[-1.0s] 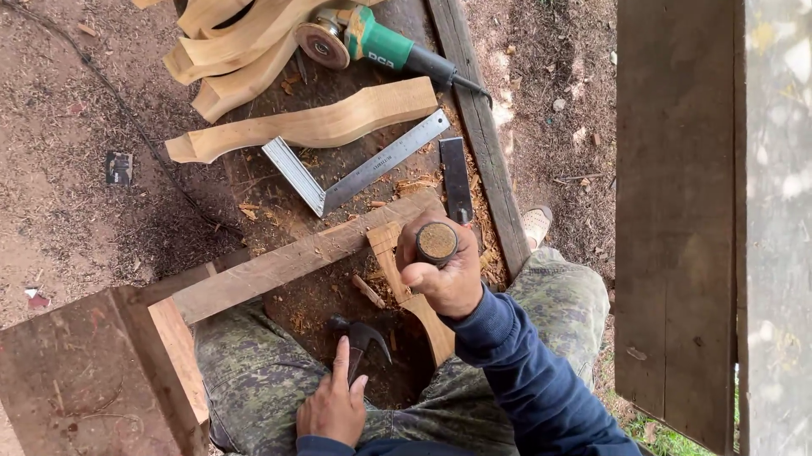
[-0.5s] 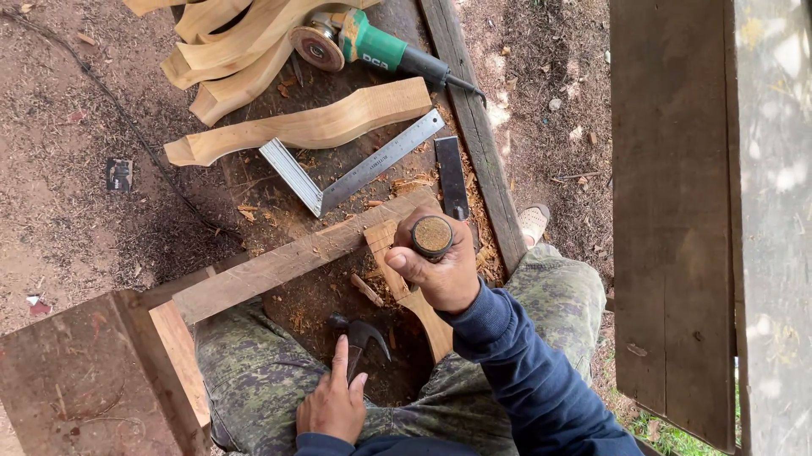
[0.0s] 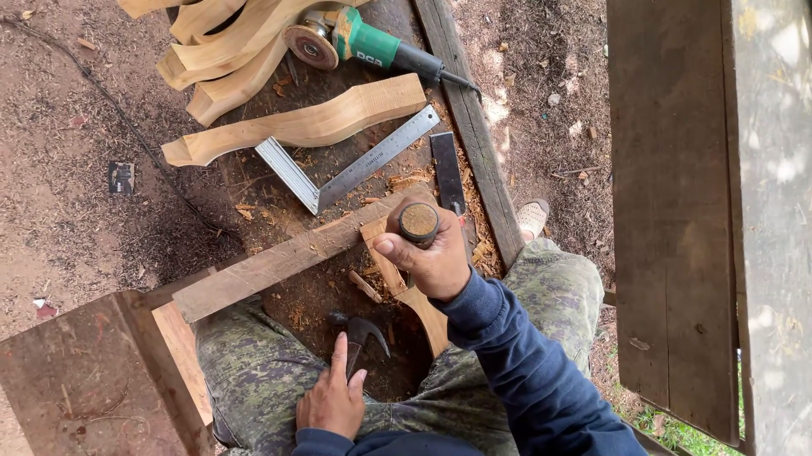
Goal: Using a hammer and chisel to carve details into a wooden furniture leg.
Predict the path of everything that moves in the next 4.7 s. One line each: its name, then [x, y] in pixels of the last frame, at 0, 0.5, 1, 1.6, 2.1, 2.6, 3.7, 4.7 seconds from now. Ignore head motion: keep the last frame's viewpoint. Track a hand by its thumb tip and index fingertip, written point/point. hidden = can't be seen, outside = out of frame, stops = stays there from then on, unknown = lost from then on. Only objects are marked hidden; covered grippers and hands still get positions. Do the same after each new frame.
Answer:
steel claw hammer: [354, 345] [295, 306] [381, 258] [374, 247] [315, 307] [355, 320] [354, 316] [336, 312]
chisel with round wooden handle: [417, 225] [392, 235] [398, 236] [404, 238] [392, 217] [407, 256] [468, 272] [446, 288]
left hand: [359, 373]/[336, 333] [297, 342]/[273, 288] [359, 297]/[371, 220] [361, 301]/[354, 215] [321, 350]/[293, 297] [357, 353]/[343, 313] [355, 344]/[343, 302] [339, 345]/[325, 303]
right hand: [379, 244]/[396, 242] [355, 256]/[374, 249] [366, 235]/[369, 213] [373, 250]/[376, 211] [363, 244]/[376, 239] [374, 267]/[396, 261] [426, 289]/[443, 279] [399, 309]/[424, 301]

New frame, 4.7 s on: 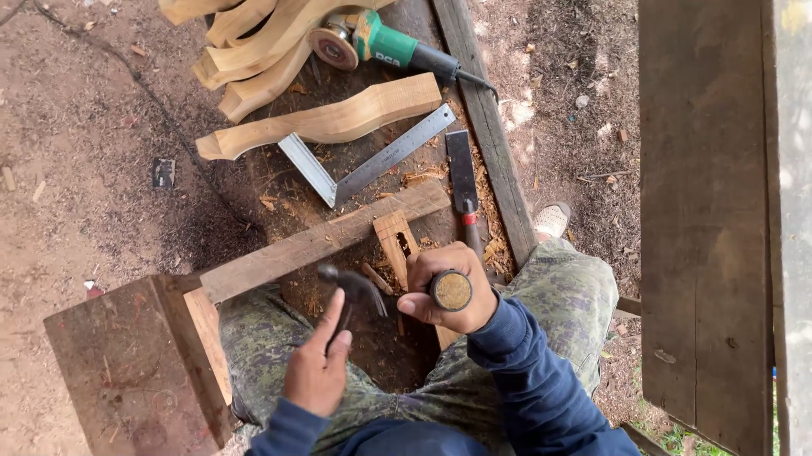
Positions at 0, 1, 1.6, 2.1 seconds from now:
steel claw hammer: [345, 308] [449, 385] [446, 349] [450, 409]
chisel with round wooden handle: [449, 289] [439, 280] [433, 284] [432, 287]
left hand: [347, 340]/[336, 299] [420, 415]/[428, 353] [417, 395]/[440, 326] [416, 436]/[427, 375]
right hand: [401, 307]/[428, 301] [394, 297]/[405, 280] [396, 295]/[410, 275] [394, 301]/[403, 283]

